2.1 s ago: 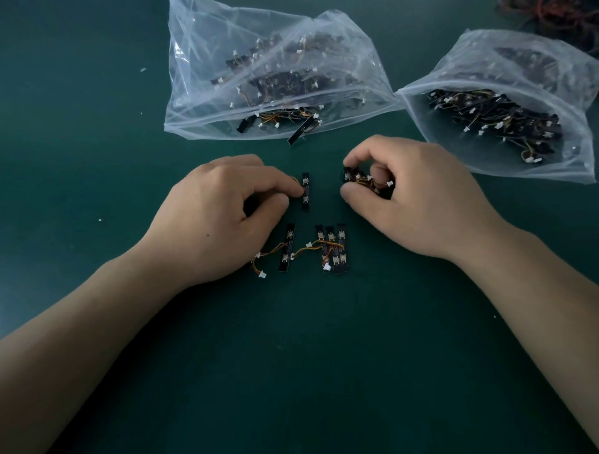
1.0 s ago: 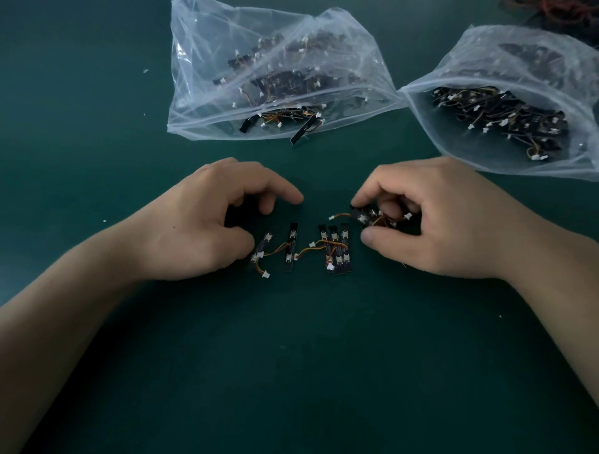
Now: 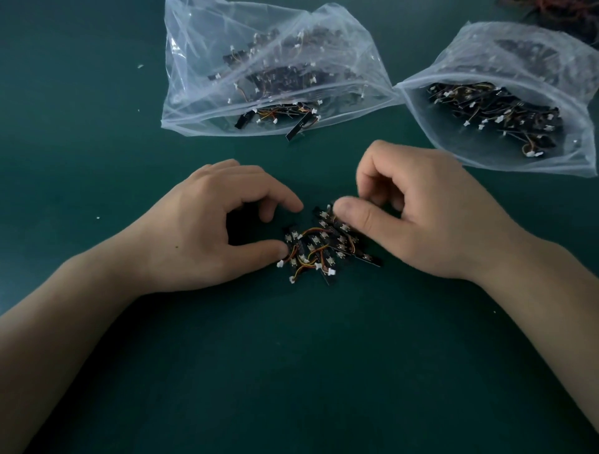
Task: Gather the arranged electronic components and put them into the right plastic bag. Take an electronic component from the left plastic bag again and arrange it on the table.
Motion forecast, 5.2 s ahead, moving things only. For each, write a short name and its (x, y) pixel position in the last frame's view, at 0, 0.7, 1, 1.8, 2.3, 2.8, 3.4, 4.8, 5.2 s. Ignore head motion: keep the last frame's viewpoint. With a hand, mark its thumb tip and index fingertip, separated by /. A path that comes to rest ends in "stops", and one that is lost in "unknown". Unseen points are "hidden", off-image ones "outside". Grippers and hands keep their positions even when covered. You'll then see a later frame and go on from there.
bunch of small black wired circuit boards: (323, 245) (318, 250) (329, 243) (353, 168) (455, 109) hidden hidden hidden hidden
left hand: (288, 249)/(302, 210) (293, 253)/(319, 213) (306, 242)/(309, 218) (291, 203)/(297, 145) (291, 214)/(305, 160) (291, 210)/(305, 172) (313, 145)/(297, 87) (300, 190)/(312, 175) (304, 174)/(311, 173)
right hand: (334, 206)/(367, 201) (316, 271)/(345, 210) (286, 277)/(335, 218) (353, 171)/(372, 170) (461, 124)/(481, 101) (443, 126)/(436, 118) (333, 159)/(333, 163) (348, 173)/(328, 161) (358, 139)/(347, 137)

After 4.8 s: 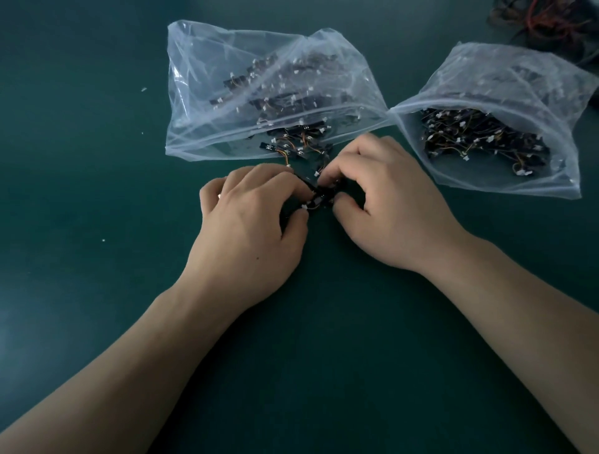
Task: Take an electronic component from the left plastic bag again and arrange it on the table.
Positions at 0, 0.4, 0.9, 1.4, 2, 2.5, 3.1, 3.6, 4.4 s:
black circuit strip with orange wire: hidden hidden (306, 187) (306, 208) (305, 232) (333, 232) (316, 234) (312, 235) (309, 273)
black circuit strip with orange wire: hidden hidden hidden hidden hidden hidden (360, 239) (344, 261) (331, 274)
left hand: (297, 211)/(309, 196) (301, 197)/(307, 195) (293, 188)/(302, 163) (282, 206)/(318, 182) (276, 209)/(317, 200) (306, 222)/(335, 200) (300, 248)/(325, 230) (300, 238)/(314, 231) (285, 211)/(305, 230)
right hand: (344, 194)/(324, 182) (352, 162)/(342, 160) (350, 163)/(345, 154) (362, 166)/(359, 164) (372, 163)/(350, 156) (357, 175)/(338, 154) (364, 216)/(364, 212) (339, 258)/(335, 229) (330, 277)/(319, 254)

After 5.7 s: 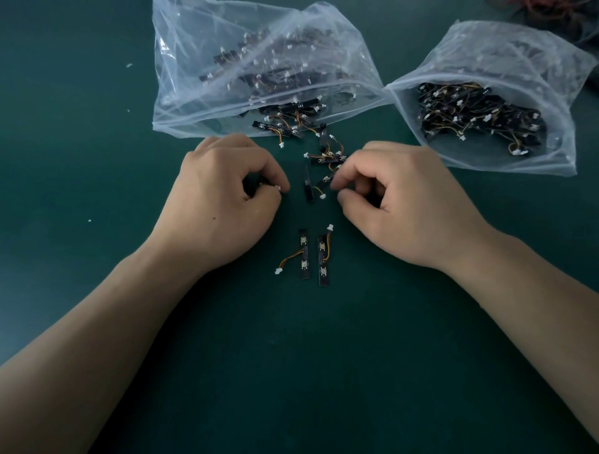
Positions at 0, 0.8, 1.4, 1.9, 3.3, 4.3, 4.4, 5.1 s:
black circuit strip with orange wire: (308, 183) (303, 190) (343, 187) (354, 232) (346, 259) stops
black circuit strip with orange wire: hidden (270, 167) (278, 163) (287, 177) (290, 204) (279, 256) stops
left hand: (262, 184)/(285, 186) (253, 145)/(270, 145) (263, 154)/(278, 140) (273, 168)/(287, 163) (299, 207)/(303, 207) (264, 216)/(268, 236) (264, 216)/(266, 237) (242, 174)/(266, 180)
right hand: (344, 192)/(334, 189) (332, 190)/(331, 194) (368, 162)/(353, 164) (371, 207)/(364, 219) (336, 235)/(343, 227) (354, 176)/(352, 195) (353, 177)/(351, 195) (350, 184)/(331, 173)

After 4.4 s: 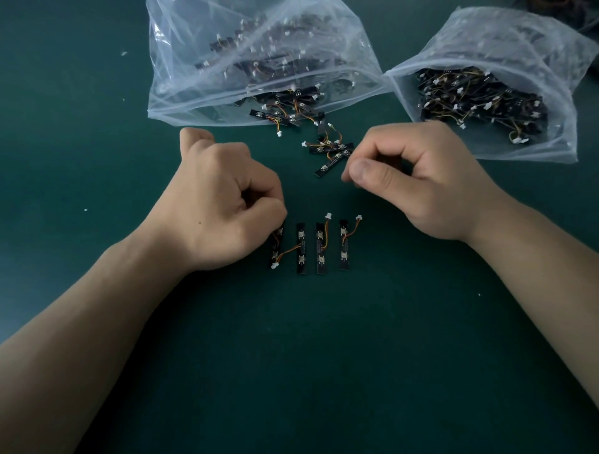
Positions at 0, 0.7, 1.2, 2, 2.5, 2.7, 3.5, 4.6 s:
black circuit strip with orange wire: (331, 164) (328, 166) (346, 173) (309, 166) (303, 175) (335, 158) (374, 168) (378, 211)
left hand: (261, 204)/(264, 226) (239, 162)/(264, 169) (252, 160)/(264, 155) (293, 156)/(293, 167) (270, 152)/(270, 172) (263, 134)/(280, 142) (256, 165)/(287, 151) (266, 165)/(291, 147)
right hand: (351, 164)/(350, 183) (349, 173)/(329, 162) (348, 174)/(338, 167) (321, 170)/(320, 163) (331, 171)/(324, 173) (357, 154)/(352, 162) (391, 166)/(386, 170) (392, 217)/(366, 194)

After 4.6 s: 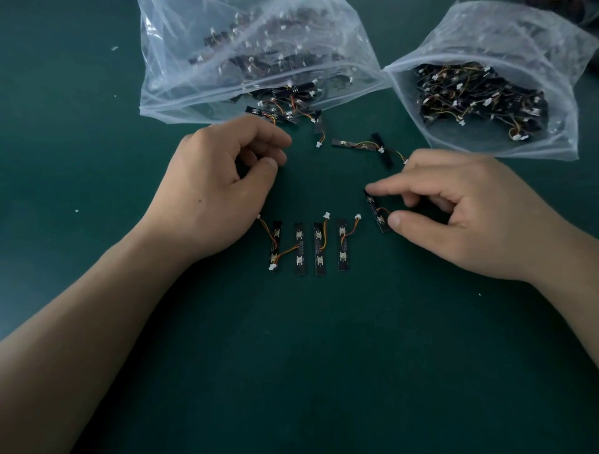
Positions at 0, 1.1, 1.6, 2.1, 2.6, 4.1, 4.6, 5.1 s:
black circuit strip with orange wire: (377, 210) (365, 248) (374, 242) stops
black circuit strip with orange wire: (383, 151) (383, 151) (383, 151) (383, 151) (383, 151) (411, 167) (407, 166) (404, 173)
black circuit strip with orange wire: (260, 171) (260, 171) (260, 171) (260, 171) (260, 171) (260, 171) (249, 159) hidden
left hand: (263, 163)/(288, 145) (266, 165)/(291, 148) (268, 164)/(292, 155) (269, 163)/(291, 154) (267, 160)/(291, 151) (236, 150)/(268, 142) (283, 133)/(264, 156) (248, 155)/(262, 152)
right hand: (392, 216)/(366, 192) (376, 246)/(396, 255) (392, 242)/(412, 243) (379, 249)/(381, 243) (394, 187)/(392, 187) (404, 180)/(395, 154) (422, 166)/(416, 157) (419, 166)/(402, 157)

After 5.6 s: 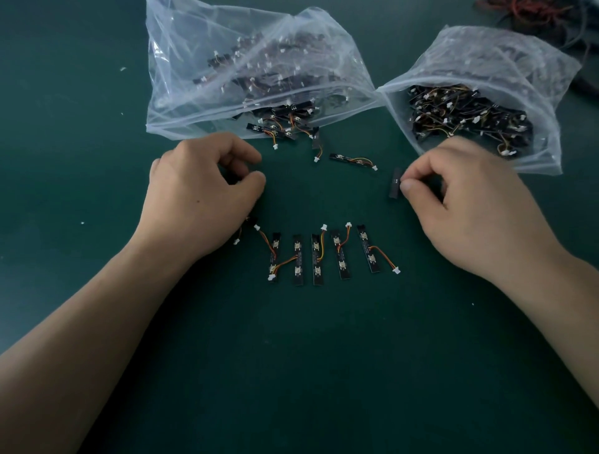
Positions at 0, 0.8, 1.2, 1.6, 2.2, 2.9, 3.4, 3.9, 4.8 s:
black circuit strip with orange wire: (395, 183) (336, 149) (351, 171) (345, 188) (345, 177) (344, 180) (342, 182) stops
black circuit strip with orange wire: hidden (276, 165) (286, 169) (280, 183) (278, 194) (280, 199) (279, 192) (267, 176) (281, 186)
left hand: (257, 169)/(258, 160) (279, 155)/(270, 134) (291, 159)/(279, 140) (276, 170)/(276, 150) (270, 164)/(280, 159) (260, 158)/(274, 154) (273, 184)/(273, 181) (251, 175)/(266, 162) (254, 193)/(279, 184)
right hand: (403, 181)/(402, 188) (355, 148)/(343, 139) (369, 163)/(355, 161) (361, 169)/(350, 162) (367, 161)/(355, 160) (367, 166)/(357, 163) (366, 169)/(356, 165) stops

